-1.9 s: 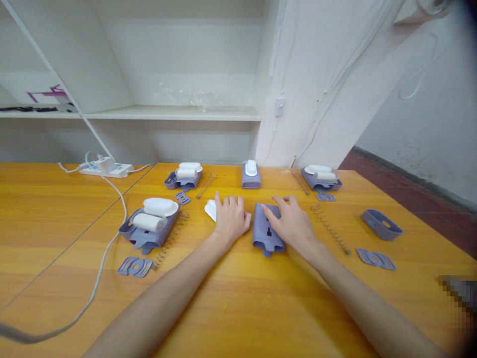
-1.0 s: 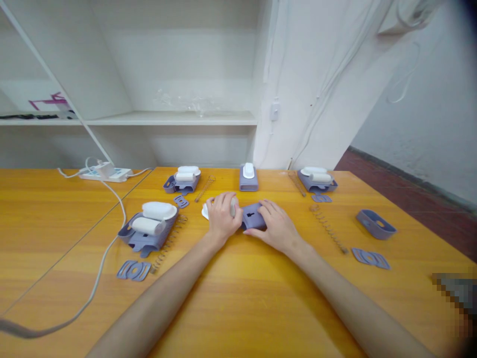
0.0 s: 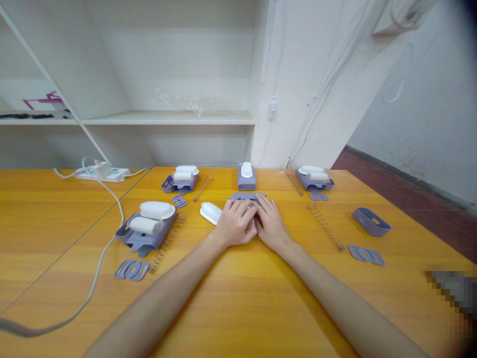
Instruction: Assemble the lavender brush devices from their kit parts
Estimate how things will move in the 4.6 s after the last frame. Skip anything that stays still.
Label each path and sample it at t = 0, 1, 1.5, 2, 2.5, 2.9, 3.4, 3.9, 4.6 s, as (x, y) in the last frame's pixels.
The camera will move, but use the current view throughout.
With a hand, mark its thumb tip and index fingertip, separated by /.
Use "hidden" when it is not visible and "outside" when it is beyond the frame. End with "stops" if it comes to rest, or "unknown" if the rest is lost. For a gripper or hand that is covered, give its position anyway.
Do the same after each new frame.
white lint roller: hidden hidden (262, 214) (277, 226) (282, 211) (280, 209) (274, 211) (274, 211) (280, 203)
clear plastic roller cover: hidden hidden (259, 217) (259, 220) (255, 225) stops
left hand: (253, 223)/(258, 209) (261, 230)/(258, 223) (258, 233)/(267, 231) (262, 231)/(259, 219) (255, 222)/(253, 214) (248, 213)/(247, 211) (251, 214)/(246, 217) (251, 214)/(247, 218) (252, 212)/(251, 199)
right hand: (257, 218)/(251, 203) (271, 219)/(263, 224) (274, 206)/(263, 209) (284, 207)/(278, 204) (284, 199)/(288, 195) (284, 198)/(279, 195) (275, 201)/(269, 199) (274, 202)/(269, 200) (282, 201)/(286, 191)

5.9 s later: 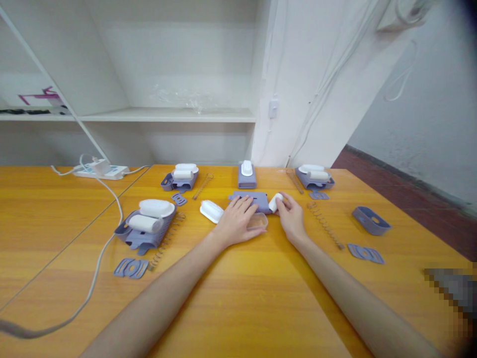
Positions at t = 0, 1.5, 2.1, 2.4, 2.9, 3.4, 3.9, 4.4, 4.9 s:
right hand: (278, 198)/(278, 192) (273, 199)/(273, 192) (268, 210)/(270, 191) (265, 218)/(270, 191) (270, 207)/(269, 193) (272, 200)/(272, 192) (269, 201)/(267, 196) (266, 218)/(265, 203) (264, 217)/(266, 201)

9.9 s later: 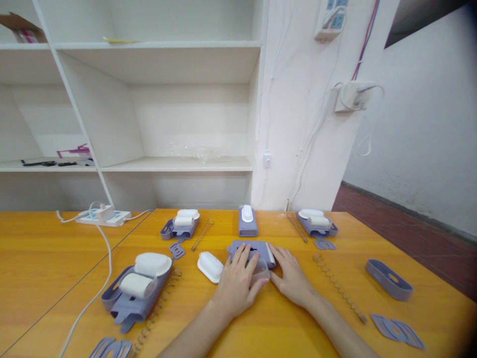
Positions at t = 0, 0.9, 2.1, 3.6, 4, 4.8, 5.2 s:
clear plastic roller cover: (257, 272) (257, 268) (281, 248) (278, 252) (277, 255) stops
left hand: (264, 281)/(260, 255) (264, 279)/(260, 258) (257, 268)/(247, 245) (259, 273)/(250, 251) (257, 272)/(250, 252) (258, 276)/(254, 254) (257, 275)/(255, 255)
right hand: (272, 270)/(267, 245) (272, 271)/(266, 244) (282, 252)/(286, 240) (272, 255)/(275, 239) (262, 270)/(269, 244) (265, 268)/(266, 248) (263, 268)/(265, 250)

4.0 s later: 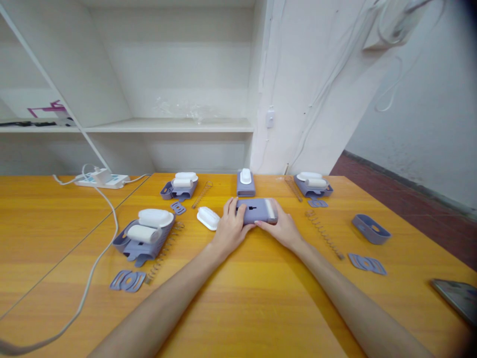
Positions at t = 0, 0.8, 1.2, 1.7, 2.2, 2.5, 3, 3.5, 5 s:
white oval brush head: (209, 219) (209, 219) (209, 219) (209, 219) (209, 219) (209, 219) (212, 220) (238, 225) (244, 204)
left hand: (253, 223)/(247, 207) (254, 226)/(251, 209) (253, 226)/(252, 210) (250, 220)/(249, 208) (249, 219)/(246, 206) (245, 217)/(236, 203) (247, 218)/(239, 200) (264, 239)/(262, 236) (241, 209)/(245, 200)
right hand: (258, 222)/(266, 201) (260, 220)/(263, 204) (259, 221)/(262, 206) (259, 218)/(264, 214) (262, 216)/(269, 212) (265, 214)/(271, 213) (267, 213)/(271, 213) (268, 213)/(270, 212) (260, 223)/(261, 208)

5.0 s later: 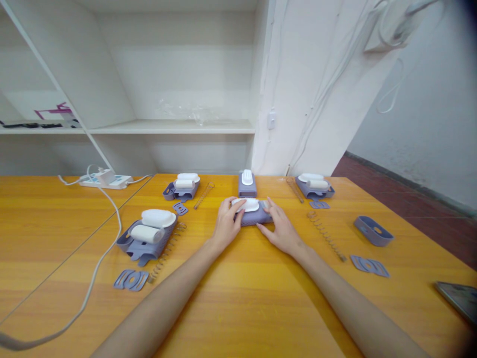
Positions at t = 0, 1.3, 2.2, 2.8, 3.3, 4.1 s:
left hand: (243, 210)/(246, 201) (240, 210)/(244, 200) (238, 212)/(243, 205) (248, 209)/(245, 200) (247, 202)/(245, 198) (239, 210)/(241, 203)

